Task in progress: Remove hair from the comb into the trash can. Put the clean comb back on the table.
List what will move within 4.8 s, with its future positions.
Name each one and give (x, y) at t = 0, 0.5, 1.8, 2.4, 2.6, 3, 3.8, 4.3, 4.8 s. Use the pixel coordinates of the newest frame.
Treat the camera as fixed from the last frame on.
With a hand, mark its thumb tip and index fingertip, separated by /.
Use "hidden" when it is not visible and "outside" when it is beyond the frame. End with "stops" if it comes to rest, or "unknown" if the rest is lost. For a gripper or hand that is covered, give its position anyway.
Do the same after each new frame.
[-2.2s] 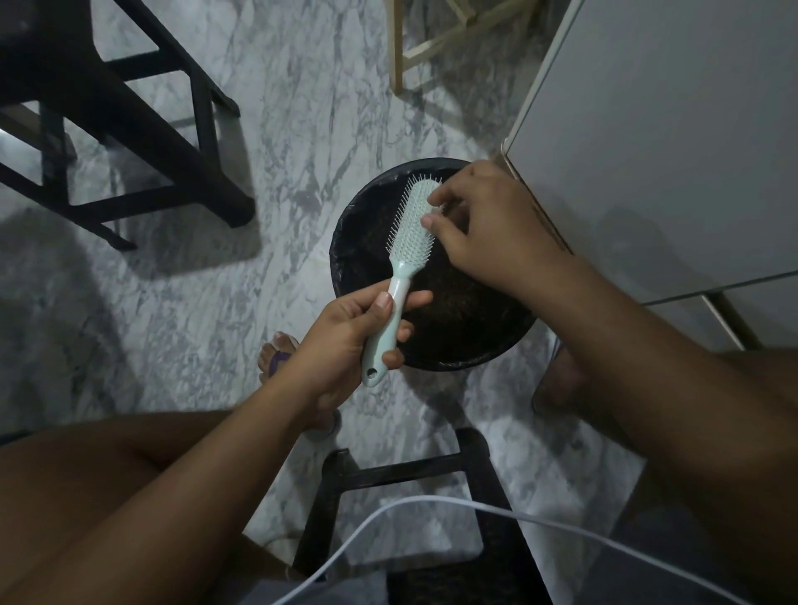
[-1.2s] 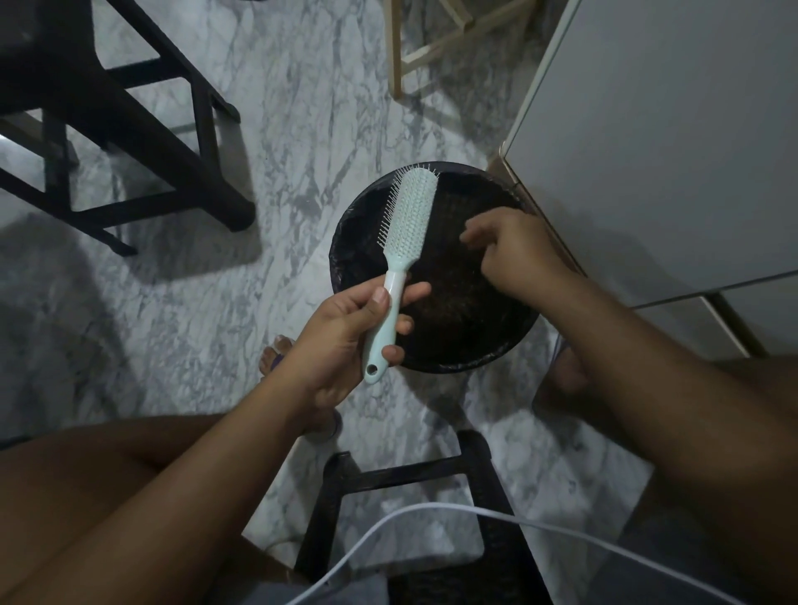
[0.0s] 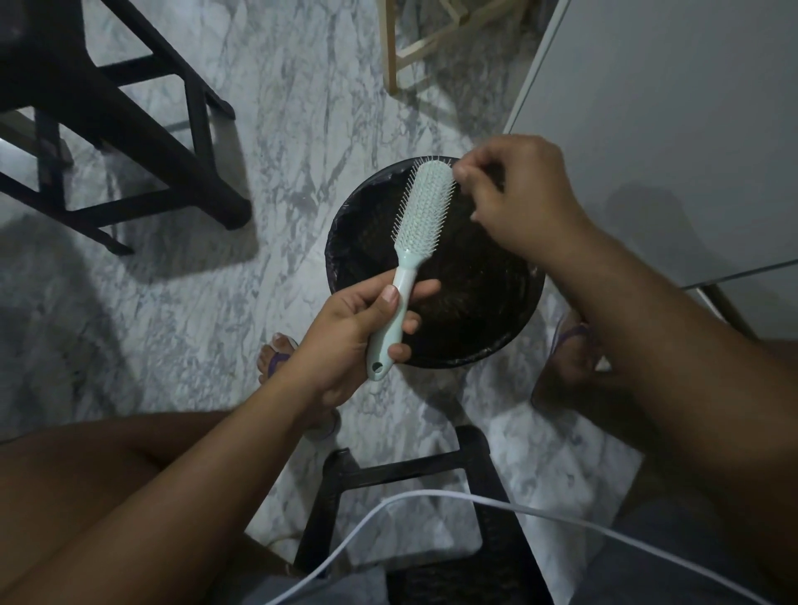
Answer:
mint green hairbrush: (408, 262) (403, 265) (445, 206) outside hidden hidden hidden hidden hidden
left hand: (398, 291)/(422, 272) (393, 292)/(415, 275) (431, 237)/(454, 208) outside unknown
right hand: (461, 163)/(459, 177) (433, 187)/(438, 171) (479, 104)/(509, 57) outside unknown

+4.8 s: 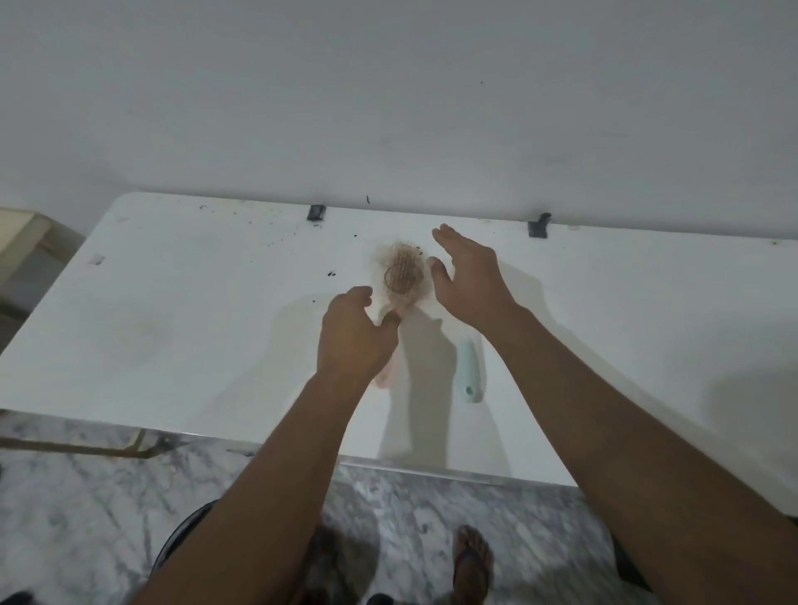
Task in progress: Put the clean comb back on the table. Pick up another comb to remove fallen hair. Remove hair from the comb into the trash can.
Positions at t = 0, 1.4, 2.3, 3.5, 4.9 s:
pink hairbrush: (395, 312) (148, 441) outside outside outside
clump of brown hair: (403, 271) (140, 377) outside (170, 600) (188, 550)
left hand: (400, 308)/(369, 290) (133, 488)/(143, 454) outside outside outside
right hand: (437, 263)/(439, 237) (136, 391)/(149, 371) outside/(149, 604) (162, 583)/(152, 586) (176, 553)/(179, 553)

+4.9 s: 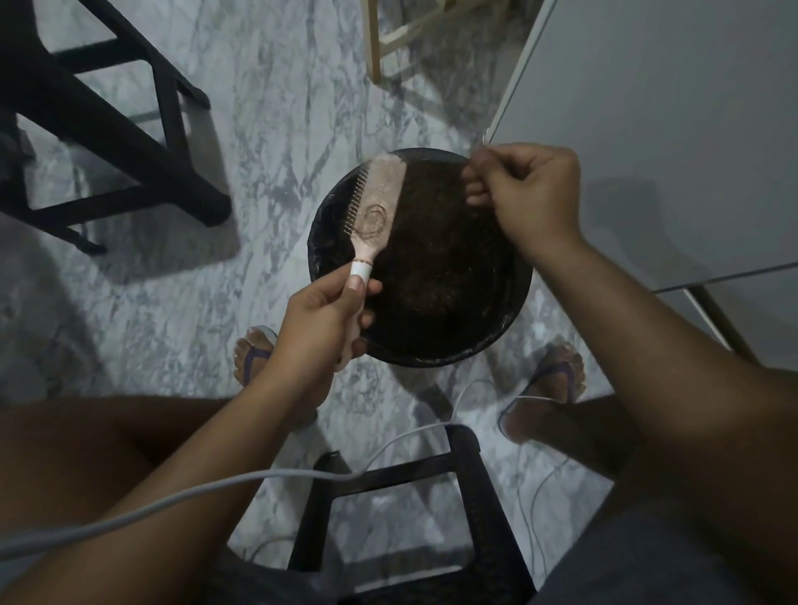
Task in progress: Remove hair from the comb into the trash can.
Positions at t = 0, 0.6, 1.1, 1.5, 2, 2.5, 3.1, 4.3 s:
pink hairbrush: (364, 254) (347, 243) (367, 251) (368, 249) (348, 239) (365, 248) (395, 278) (375, 264)
left hand: (358, 276)/(375, 271) (344, 262)/(366, 260) (364, 273)/(378, 260) (364, 271)/(378, 264) (344, 261)/(367, 266) (360, 269)/(377, 262) (385, 297)/(398, 275) (373, 284)/(387, 273)
right hand: (477, 153)/(469, 161) (446, 311)/(453, 207) (434, 232)/(447, 174) (419, 196)/(422, 182) (502, 174)/(493, 178) (456, 241)/(441, 214) (430, 192)/(431, 180) (399, 237)/(401, 172)

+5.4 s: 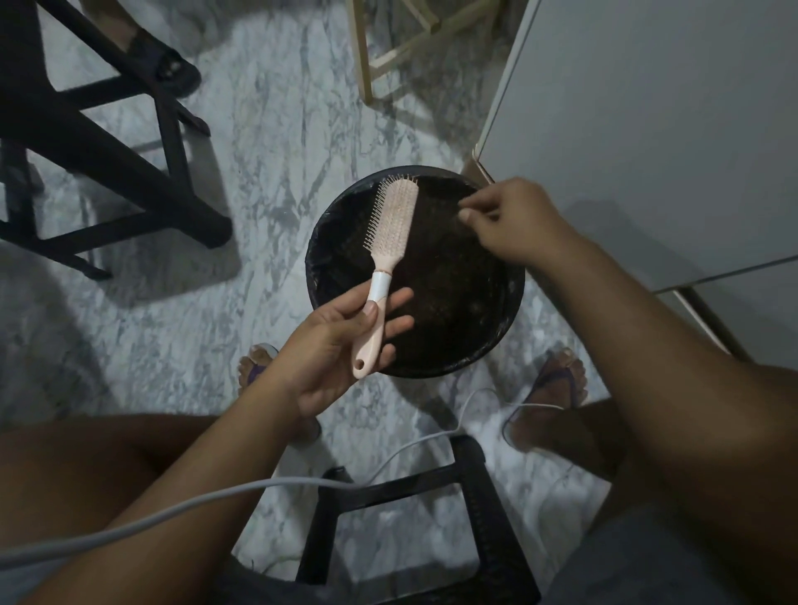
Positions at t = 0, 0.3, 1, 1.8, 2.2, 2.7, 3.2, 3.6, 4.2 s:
pink hairbrush: (383, 271) (379, 264) (384, 274) (382, 272) (360, 254) (381, 270) (374, 270) (378, 282) (365, 283)
left hand: (382, 312)/(398, 281) (375, 302)/(390, 267) (380, 312)/(393, 275) (375, 317)/(386, 278) (359, 301)/(372, 262) (375, 313)/(388, 277) (366, 312)/(379, 275) (365, 324)/(383, 291) (357, 318)/(371, 289)
right hand: (463, 210)/(457, 209) (443, 255)/(447, 227) (401, 224)/(405, 199) (473, 159)/(472, 179) (452, 286)/(452, 293) (406, 237)/(421, 152) (444, 207)/(433, 214) (478, 218)/(466, 224) (428, 254)/(428, 223)

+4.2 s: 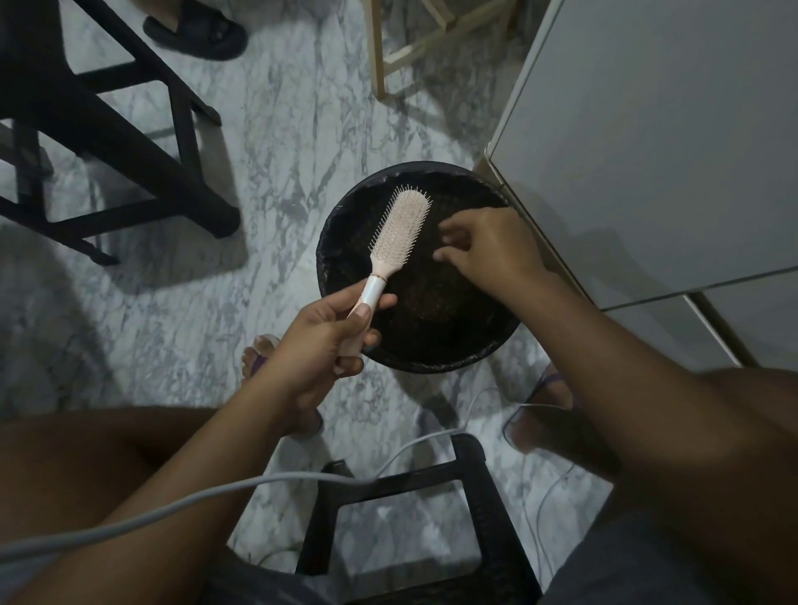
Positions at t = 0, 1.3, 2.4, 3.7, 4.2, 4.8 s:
pink hairbrush: (378, 276) (387, 266) (398, 276) (394, 268) (399, 264) (388, 258)
left hand: (369, 310)/(383, 282) (380, 308)/(393, 273) (386, 318)/(398, 275) (389, 308)/(399, 269) (391, 302)/(404, 267) (383, 298)/(396, 265)
right hand: (441, 249)/(442, 218) (475, 174)/(470, 187) (437, 207)/(447, 194) (429, 211)/(426, 206) (434, 205)/(440, 208) (458, 208)/(449, 216)

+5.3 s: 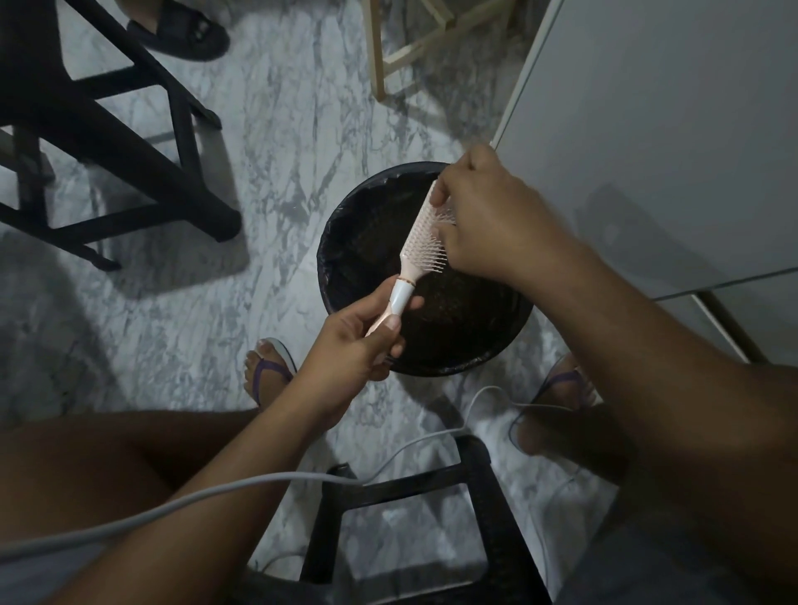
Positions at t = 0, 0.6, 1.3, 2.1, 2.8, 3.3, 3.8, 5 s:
pink hairbrush: (408, 277) (409, 257) (394, 259) (405, 271) (394, 259) (400, 266) (407, 264) (411, 274)
left hand: (396, 321)/(409, 276) (398, 305)/(407, 262) (390, 299)/(398, 259) (398, 312)/(409, 275) (391, 302)/(402, 267) (393, 310)/(404, 269) (399, 306)/(411, 270) (401, 318)/(419, 274)
right hand: (434, 226)/(437, 196) (443, 177)/(449, 179) (410, 239)/(416, 233) (416, 237)/(428, 237) (453, 200)/(449, 207) (434, 223)/(440, 209) (441, 201)/(449, 204) (438, 214)/(440, 211)

